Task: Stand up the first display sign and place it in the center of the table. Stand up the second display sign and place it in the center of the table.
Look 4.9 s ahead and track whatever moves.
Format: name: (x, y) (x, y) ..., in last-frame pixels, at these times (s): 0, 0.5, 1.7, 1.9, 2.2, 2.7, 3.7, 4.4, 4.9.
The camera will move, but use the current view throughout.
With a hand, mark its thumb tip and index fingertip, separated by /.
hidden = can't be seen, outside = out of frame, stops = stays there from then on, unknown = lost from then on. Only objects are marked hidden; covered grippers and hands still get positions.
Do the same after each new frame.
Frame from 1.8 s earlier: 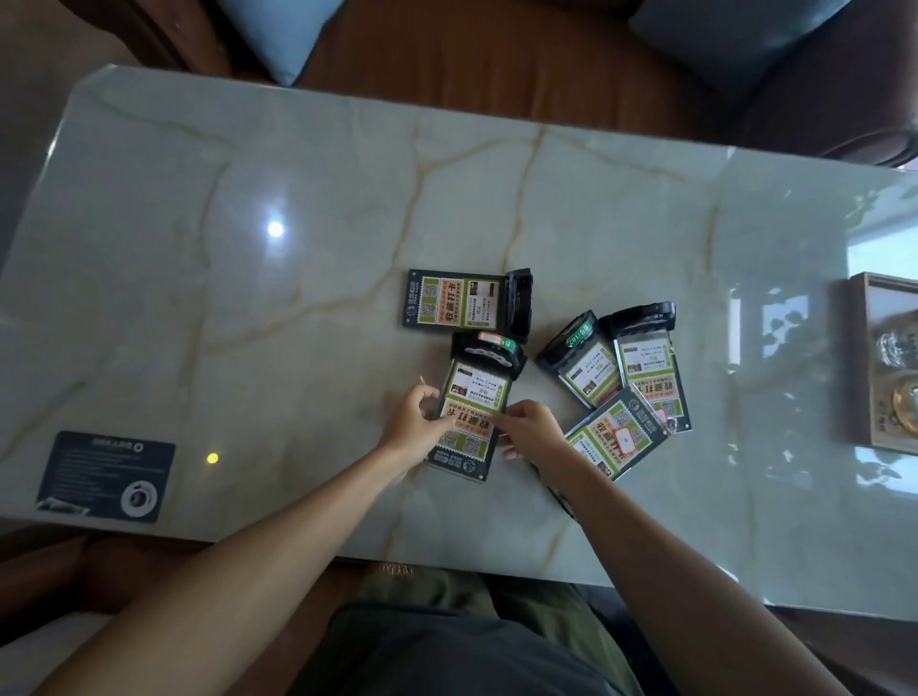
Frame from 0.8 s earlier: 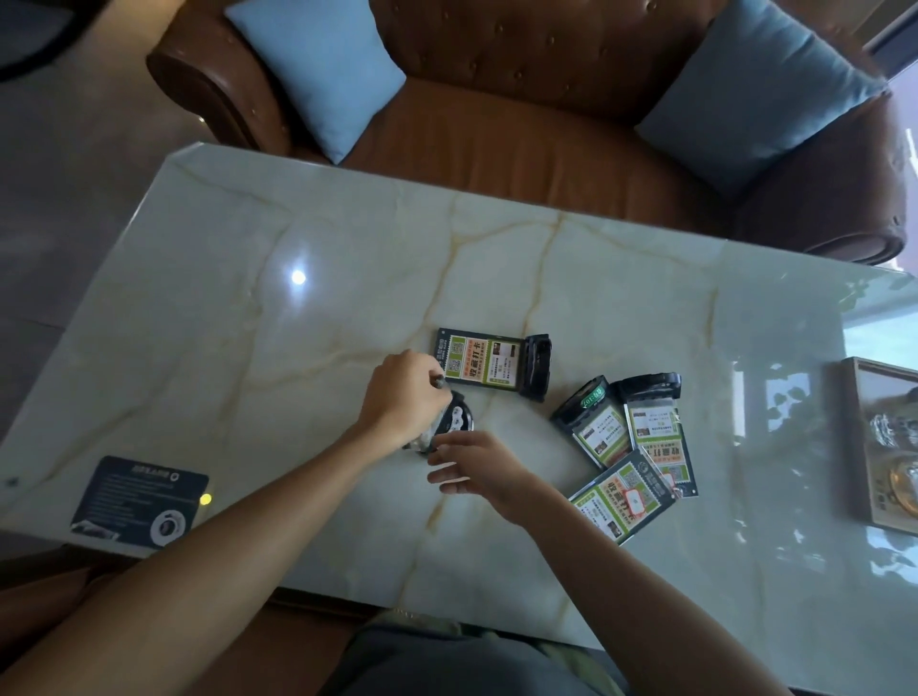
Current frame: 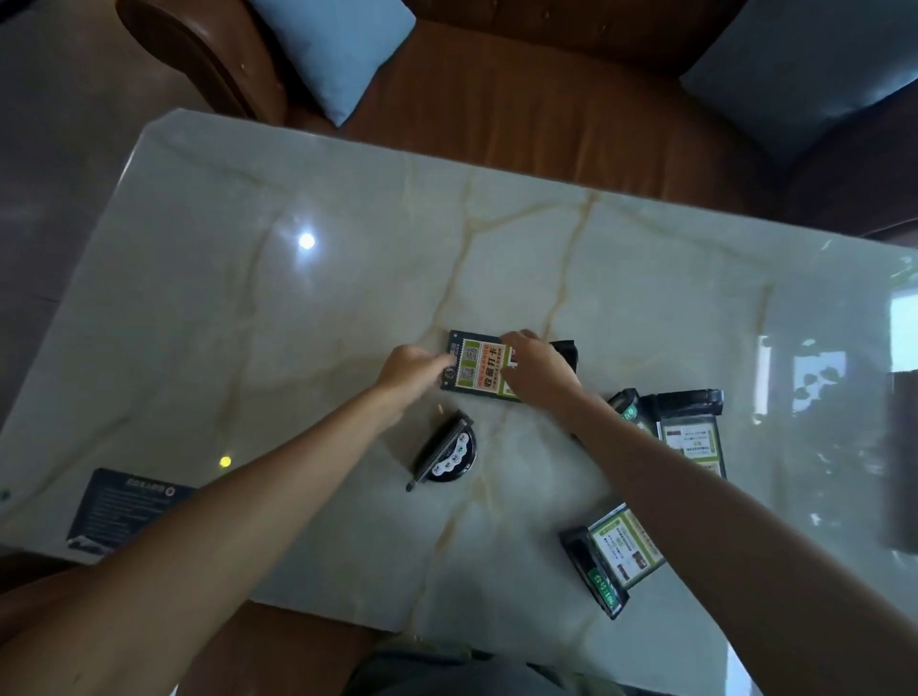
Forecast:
acrylic display sign with black base: (502, 367) (510, 365) (530, 369) stops
acrylic display sign with black base: (625, 550) (625, 550) (625, 550) (625, 550) (625, 550) (650, 551) (580, 495) (533, 499) (522, 496)
left hand: (457, 359)/(444, 375) (481, 367)/(468, 372) (527, 359)/(524, 346) (594, 351)/(583, 320) (707, 468)/(686, 443) (649, 537)/(627, 490) (560, 494)/(558, 487) (523, 511)/(507, 508) (654, 548)/(630, 544)
right hand: (513, 368)/(503, 339) (510, 360)/(508, 335) (562, 373)/(558, 358) (596, 383)/(604, 352) (685, 457)/(715, 431) (653, 555)/(691, 533) (606, 489)/(604, 479) (571, 499)/(565, 493) (683, 464)/(681, 427)

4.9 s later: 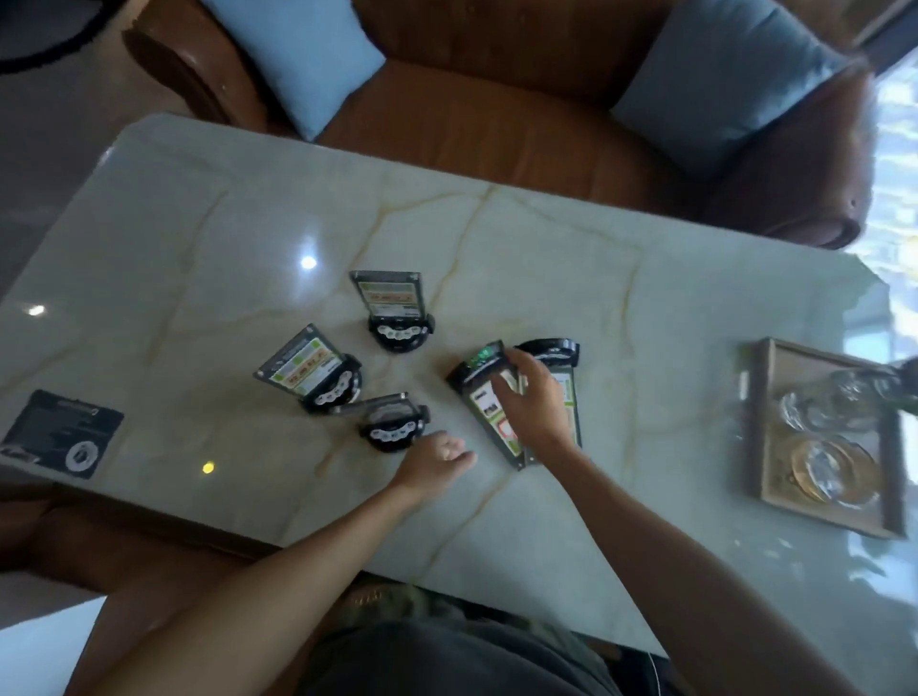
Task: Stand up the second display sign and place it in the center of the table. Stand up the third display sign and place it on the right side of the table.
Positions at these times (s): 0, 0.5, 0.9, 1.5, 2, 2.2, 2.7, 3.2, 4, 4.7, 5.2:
acrylic display sign with black base: (558, 387) (558, 387) (548, 405) (577, 353) (589, 327) stops
acrylic display sign with black base: (493, 402) (493, 402) (493, 402) (493, 402) (493, 402) (493, 402) (493, 402) (496, 414) (511, 386) stops
left hand: (480, 457)/(467, 460) (538, 410)/(513, 401) (535, 419)/(523, 411) (560, 358)/(559, 356) (562, 307)/(566, 320) (553, 329)/(555, 331) (515, 409)/(487, 421) (493, 431)/(473, 427) (482, 372)/(488, 381) (495, 333)/(496, 330) (527, 339)/(525, 326)
right hand: (497, 378)/(504, 352) (561, 411)/(599, 393) (567, 431)/(585, 417) (609, 366)/(605, 365) (638, 326)/(614, 328) (624, 339)/(623, 321) (534, 422)/(558, 393) (522, 442)/(526, 426) (542, 358)/(529, 381) (565, 347)/(554, 372) (596, 337)/(611, 322)

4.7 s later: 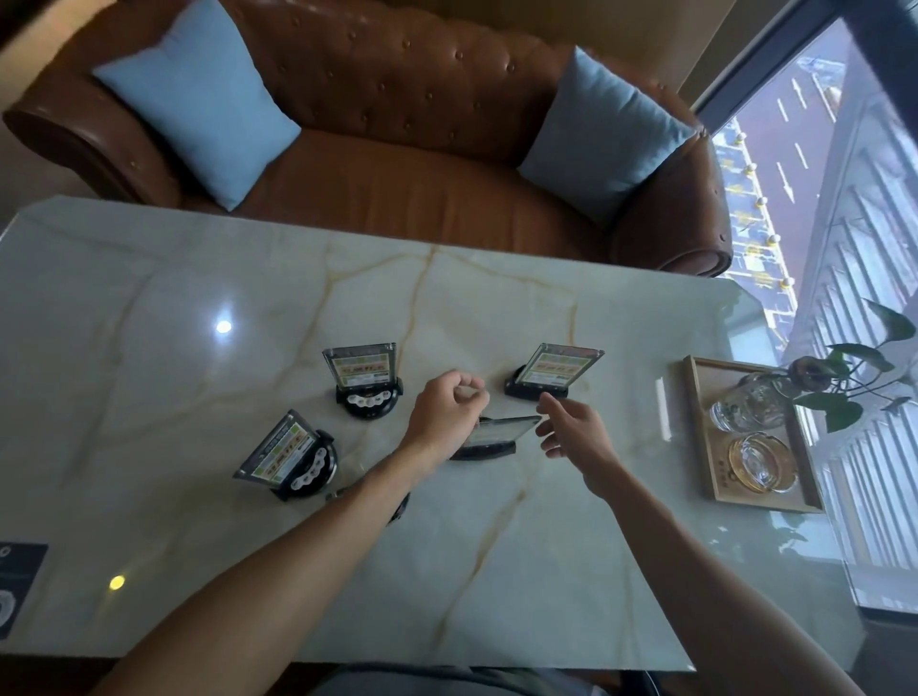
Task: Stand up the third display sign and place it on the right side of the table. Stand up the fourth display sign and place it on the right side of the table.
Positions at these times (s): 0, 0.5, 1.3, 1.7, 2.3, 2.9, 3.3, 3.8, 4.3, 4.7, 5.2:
acrylic display sign with black base: (551, 372) (551, 372) (584, 359) (668, 295) (732, 250) (738, 261) stops
left hand: (485, 394)/(485, 391) (514, 395)/(508, 383) (583, 323)/(581, 321) (686, 261)/(681, 264) (772, 262)/(772, 267) (747, 238)/(745, 238) (742, 239)/(741, 234) (739, 244)/(729, 232) (680, 269)/(661, 260) (572, 368)/(547, 357) (525, 428)/(517, 402)
right hand: (544, 396)/(536, 420) (569, 383)/(578, 367) (622, 332)/(616, 334) (701, 258)/(701, 255) (751, 239)/(745, 242) (773, 234)/(762, 236) (784, 238)/(765, 234) (776, 246)/(771, 226) (712, 270)/(721, 241) (576, 393)/(575, 390) (527, 466)/(522, 438)

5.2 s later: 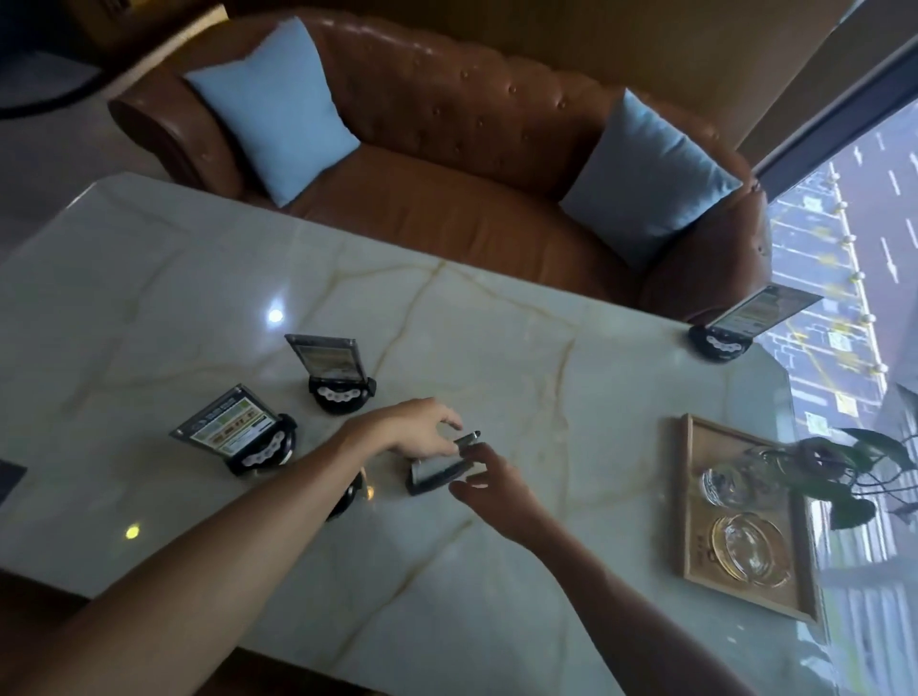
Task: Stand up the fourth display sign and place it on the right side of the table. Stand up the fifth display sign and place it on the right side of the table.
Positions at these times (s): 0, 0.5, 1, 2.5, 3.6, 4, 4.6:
acrylic display sign with black base: (442, 465) (461, 480) (521, 456) (680, 306) stops
left hand: (459, 446)/(464, 420) (473, 460)/(476, 424) (525, 416)/(518, 410) (687, 287)/(684, 283) (692, 285)/(685, 287) (694, 283)/(679, 267) (542, 311)/(538, 305)
right hand: (460, 488)/(464, 458) (467, 496)/(469, 495) (550, 452)/(542, 431) (740, 283)/(736, 284) (738, 282)/(734, 284) (747, 289)/(743, 280) (575, 300)/(586, 278)

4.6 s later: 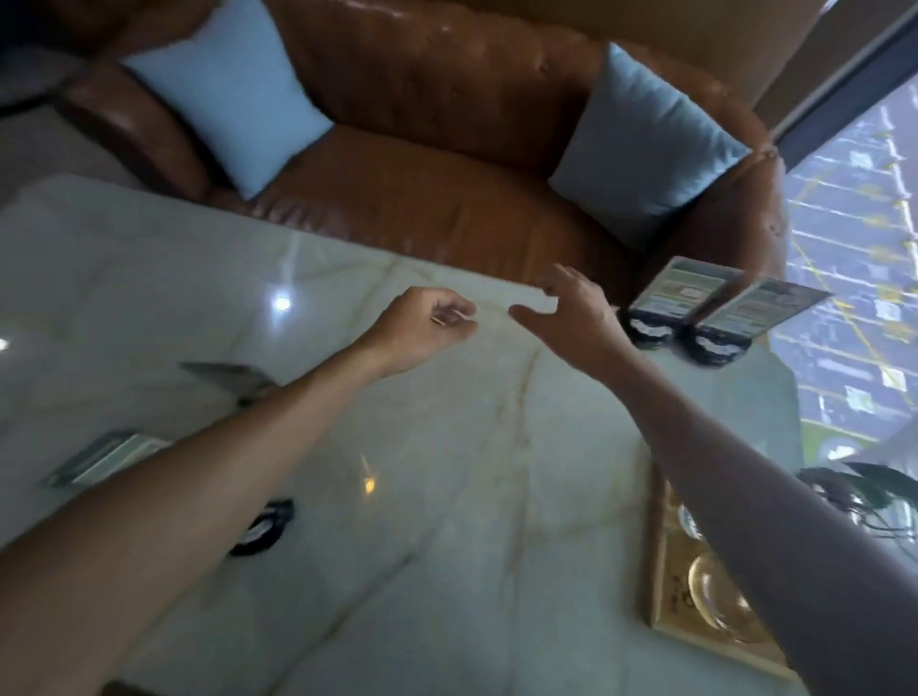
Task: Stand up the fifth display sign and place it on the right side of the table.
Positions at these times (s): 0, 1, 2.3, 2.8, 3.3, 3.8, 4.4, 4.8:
acrylic display sign with black base: (261, 528) (233, 516) (556, 324) (600, 286) stops
left hand: (473, 328)/(471, 320) (163, 537)/(164, 512) (546, 288)/(551, 278) (593, 260)/(594, 255) (601, 261)/(605, 253) (596, 258)/(598, 249) stops
right hand: (514, 314)/(531, 286) (242, 514)/(232, 507) (606, 290)/(597, 285) (649, 253)/(640, 251) (656, 250)/(649, 251) (653, 252)/(643, 253) stops

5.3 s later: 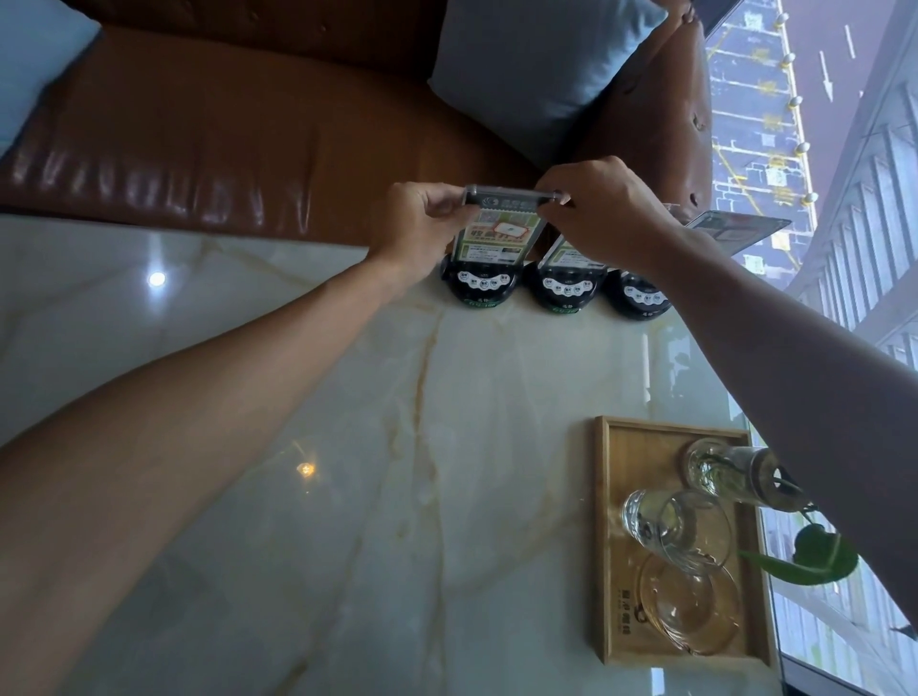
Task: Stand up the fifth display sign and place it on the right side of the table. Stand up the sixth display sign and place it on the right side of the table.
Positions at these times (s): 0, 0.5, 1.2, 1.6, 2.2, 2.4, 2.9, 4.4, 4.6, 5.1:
acrylic display sign with black base: hidden hidden outside outside outside outside (159, 337) (210, 334) stops
acrylic display sign with black base: hidden hidden outside outside outside (113, 413) (294, 290) (370, 235) stops
acrylic display sign with black base: (495, 244) (475, 253) stops
left hand: (472, 214)/(478, 202) (413, 253)/(405, 235) outside outside outside outside (152, 300)/(183, 275) (355, 193)/(369, 186) (360, 192)/(371, 185) (345, 200)/(348, 183)
right hand: (546, 201)/(532, 202) (503, 209)/(515, 156) outside outside (59, 424)/(46, 419) (177, 352)/(162, 348) (351, 239)/(331, 246) (410, 187)/(422, 197) (416, 191)/(420, 193) (421, 188)/(420, 193)

